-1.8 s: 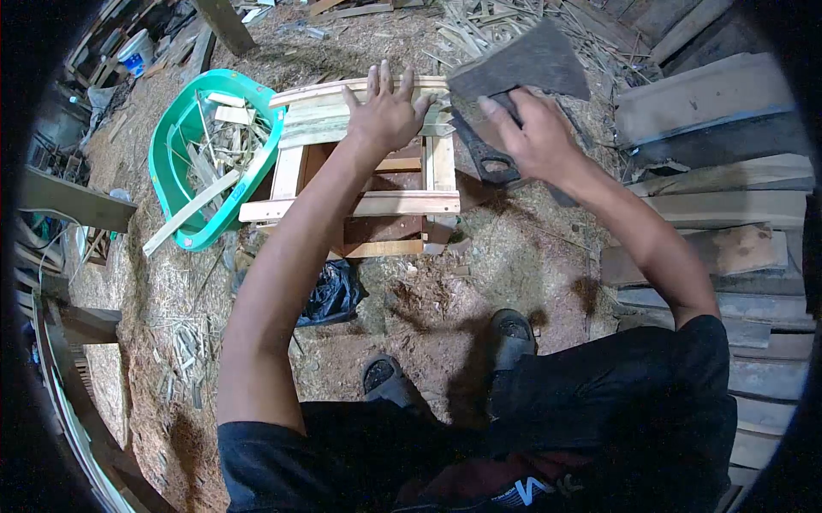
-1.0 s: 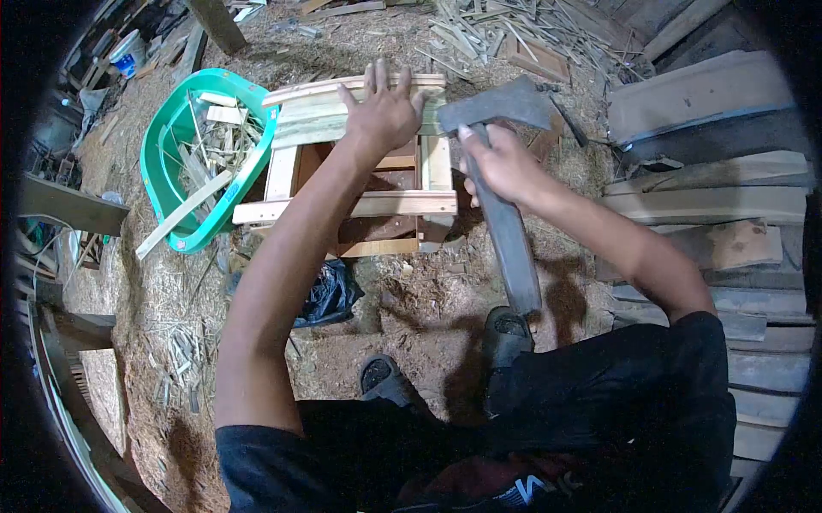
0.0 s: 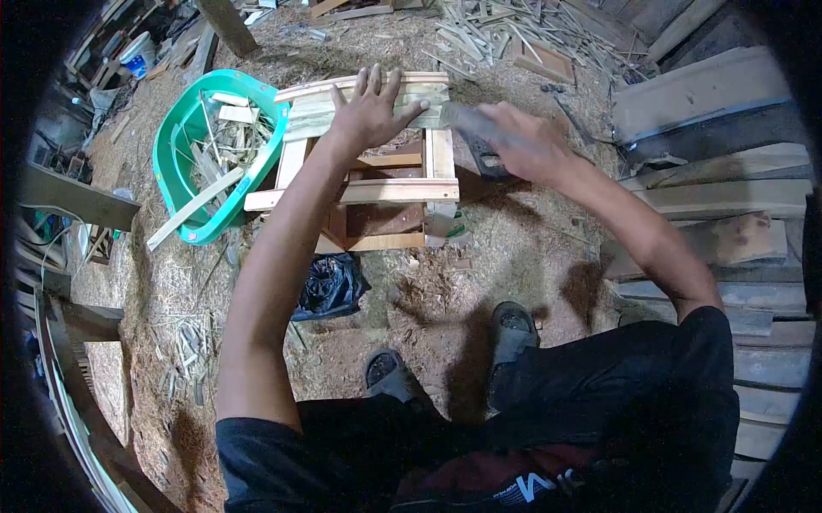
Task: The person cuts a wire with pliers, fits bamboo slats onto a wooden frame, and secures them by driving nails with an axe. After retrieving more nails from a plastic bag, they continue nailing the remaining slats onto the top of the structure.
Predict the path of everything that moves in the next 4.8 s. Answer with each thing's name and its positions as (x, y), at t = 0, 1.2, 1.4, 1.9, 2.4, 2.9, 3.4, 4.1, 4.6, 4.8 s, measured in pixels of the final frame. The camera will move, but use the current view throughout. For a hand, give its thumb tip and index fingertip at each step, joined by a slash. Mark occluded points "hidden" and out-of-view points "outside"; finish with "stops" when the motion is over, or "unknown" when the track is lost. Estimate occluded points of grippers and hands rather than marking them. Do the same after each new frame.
axe with dark handle: (491, 132) (480, 135) (471, 139) (493, 92) (482, 79) (499, 65) (506, 60) (489, 101) (499, 110) (496, 121)
right hand: (485, 139)/(482, 115) (467, 135)/(469, 121) (481, 137)/(471, 116) (474, 102)/(488, 100) (465, 98)/(485, 103) (471, 76)/(485, 85) (477, 70)/(487, 76) (465, 110)/(485, 118) (476, 112)/(486, 122) (467, 111)/(471, 133)

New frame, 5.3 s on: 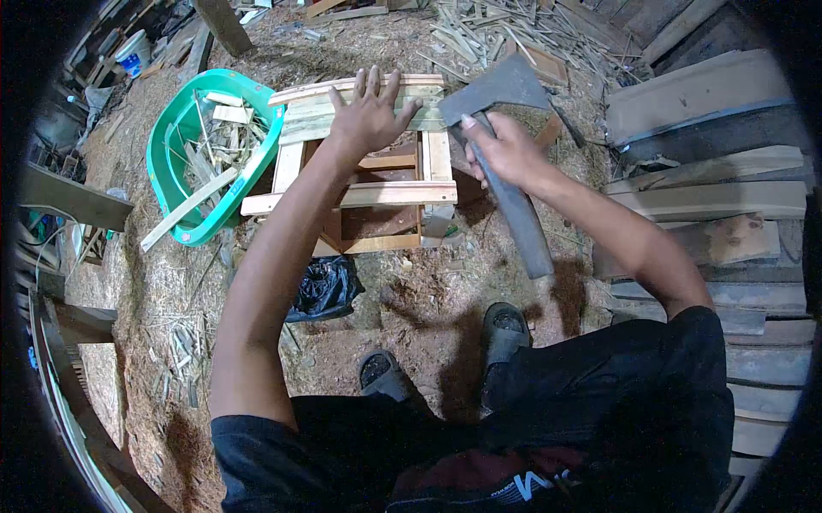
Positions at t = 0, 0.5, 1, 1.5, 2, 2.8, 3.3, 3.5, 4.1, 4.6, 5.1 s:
axe with dark handle: (489, 123) (500, 109) (499, 86) (499, 73) (500, 71) (472, 111) (495, 89) (475, 105) (480, 101) (474, 106) (471, 107)
left hand: (420, 104)/(394, 70) (415, 112)/(401, 76) (435, 204)/(411, 121) (430, 228)/(413, 122) (423, 223)/(412, 121) unknown
right hand: (461, 121)/(469, 138) (474, 118)/(483, 119) (474, 99)/(484, 101) (475, 86)/(487, 90) (472, 79)/(488, 82) (456, 123)/(477, 129) (466, 97)/(478, 101) (461, 113)/(479, 117) (461, 113)/(476, 122) (454, 120)/(466, 122) (450, 118)/(464, 123)

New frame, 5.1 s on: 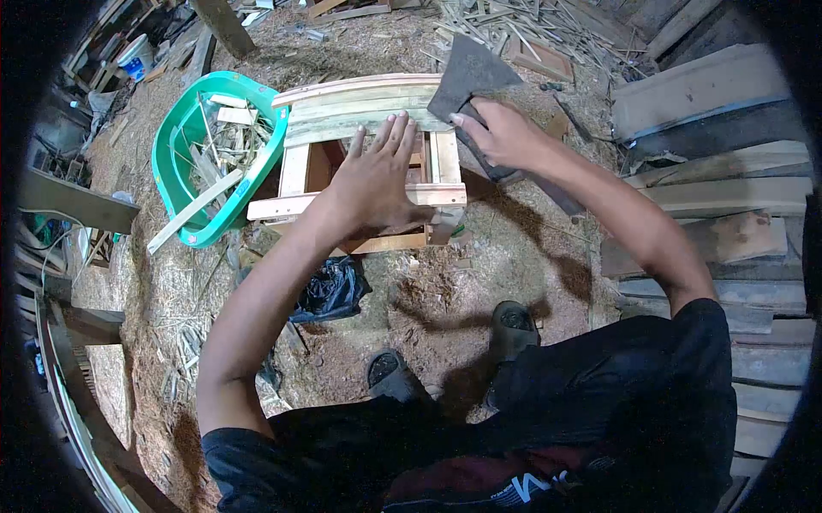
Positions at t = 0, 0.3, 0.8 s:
axe with dark handle: (475, 105) (495, 72) (504, 167)
right hand: (455, 116)/(469, 121) (463, 78)/(476, 83) (487, 153)/(493, 155)

